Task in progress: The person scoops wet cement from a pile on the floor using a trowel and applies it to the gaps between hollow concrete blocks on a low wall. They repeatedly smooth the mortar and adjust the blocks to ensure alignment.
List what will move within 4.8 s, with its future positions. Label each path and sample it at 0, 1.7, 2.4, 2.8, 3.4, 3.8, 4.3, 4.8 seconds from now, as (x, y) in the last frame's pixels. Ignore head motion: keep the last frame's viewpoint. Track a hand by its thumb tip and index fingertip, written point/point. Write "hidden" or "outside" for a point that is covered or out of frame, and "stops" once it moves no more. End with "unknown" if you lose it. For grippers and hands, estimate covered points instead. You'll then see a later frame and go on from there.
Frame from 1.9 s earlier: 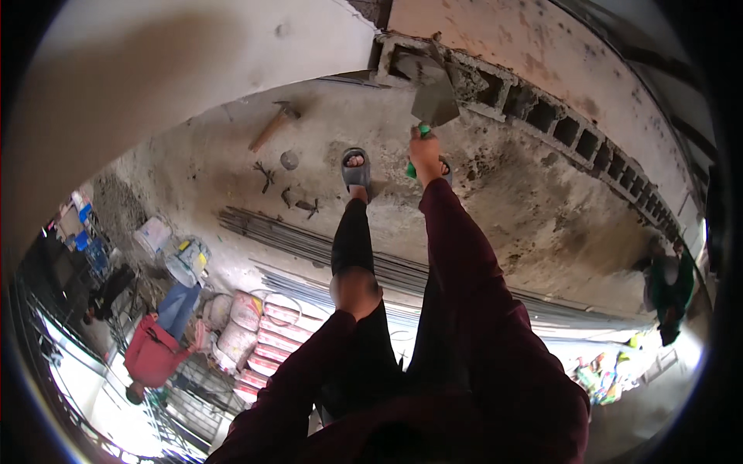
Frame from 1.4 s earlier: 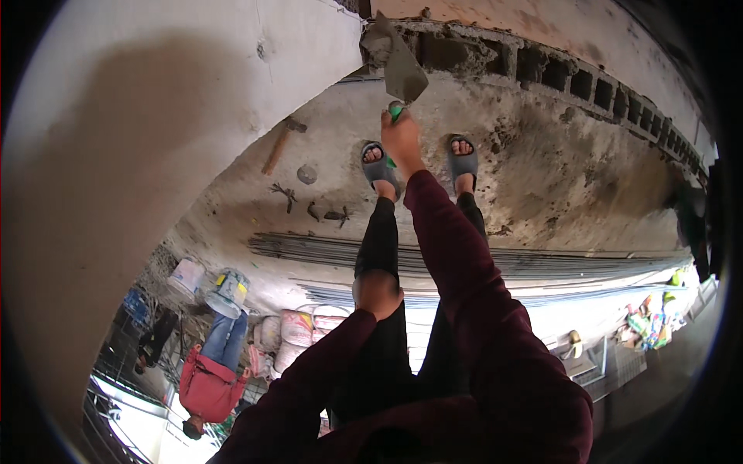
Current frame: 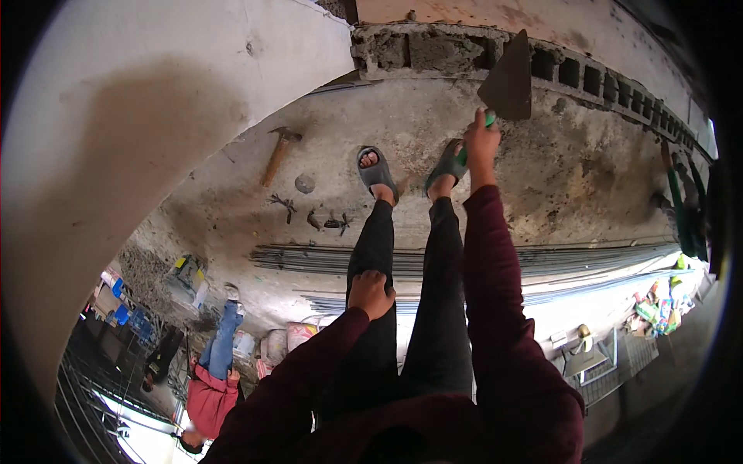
green-handled metal trowel: (502, 97) (407, 89) (386, 47) (422, 69) (434, 102) (379, 113) (429, 79) hidden
right hand: (473, 111)/(469, 125) (418, 136)/(422, 110) (431, 55)/(430, 49) (438, 92)/(441, 93) (421, 132)/(424, 140) (354, 132)/(355, 138) (431, 125)/(435, 108) (405, 44)/(415, 41)

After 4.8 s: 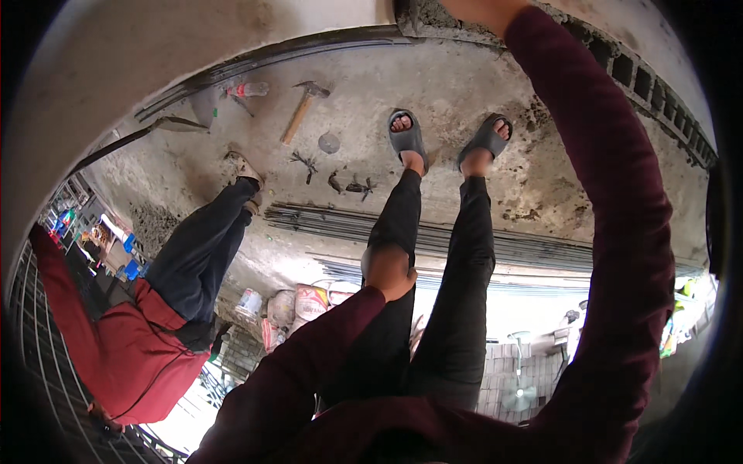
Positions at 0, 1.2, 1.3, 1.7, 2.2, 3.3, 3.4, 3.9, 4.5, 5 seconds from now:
green-handled metal trowel: hidden (507, 42) (502, 76) (416, 88) (454, 65) (535, 85) (541, 78) (556, 83) (562, 69) (559, 62)
right hand: (464, 0)/outside (525, 88)/(519, 78) (516, 118)/(509, 117) (433, 89)/(435, 112) (468, 78)/(465, 96) (551, 101)/(551, 114) (542, 100)/(545, 113) (561, 118)/(541, 122) (565, 89)/(551, 87) (563, 73)/(548, 70)

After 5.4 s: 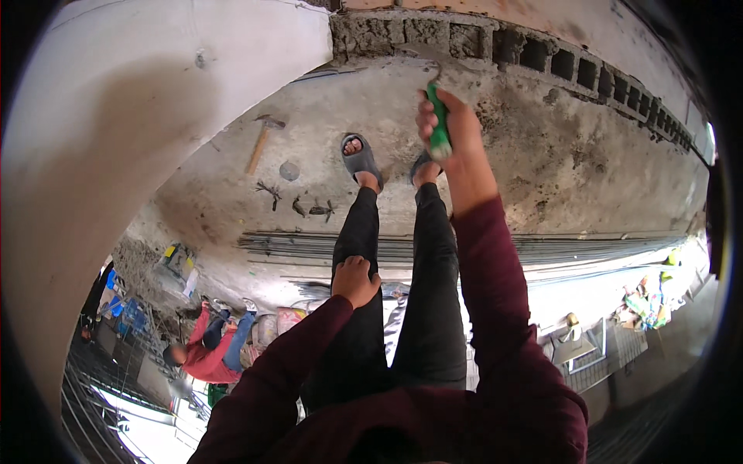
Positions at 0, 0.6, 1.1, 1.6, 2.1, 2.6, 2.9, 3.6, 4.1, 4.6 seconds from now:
green-handled metal trowel: (435, 67) (424, 55) (383, 59) (376, 60) (380, 61) (358, 113) (356, 101) (365, 76) (352, 68) (351, 83)
right hand: (440, 89)/(425, 93) (436, 66)/(424, 72) (386, 73)/(375, 79) (386, 74)/(381, 85) (399, 86)/(398, 100) (401, 129)/(409, 128) (386, 107)/(396, 98) (397, 86)/(409, 84) (383, 86)/(388, 77) (383, 107)/(390, 105)

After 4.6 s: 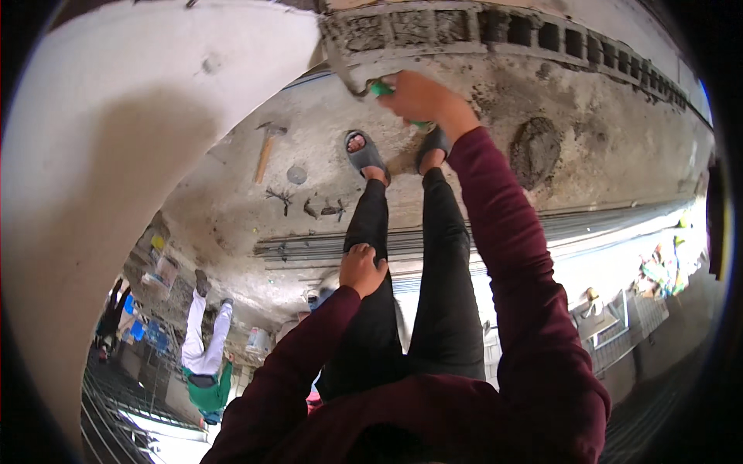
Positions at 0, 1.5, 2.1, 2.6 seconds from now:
green-handled metal trowel: (349, 79) (515, 69) (507, 72) (500, 179)
left hand: (383, 260)/(373, 258) (449, 232)/(439, 225) (459, 197)/(452, 180) (489, 179)/(492, 169)
right hand: (383, 99)/(390, 96) (507, 98)/(509, 99) (495, 104)/(500, 105) (482, 185)/(479, 189)

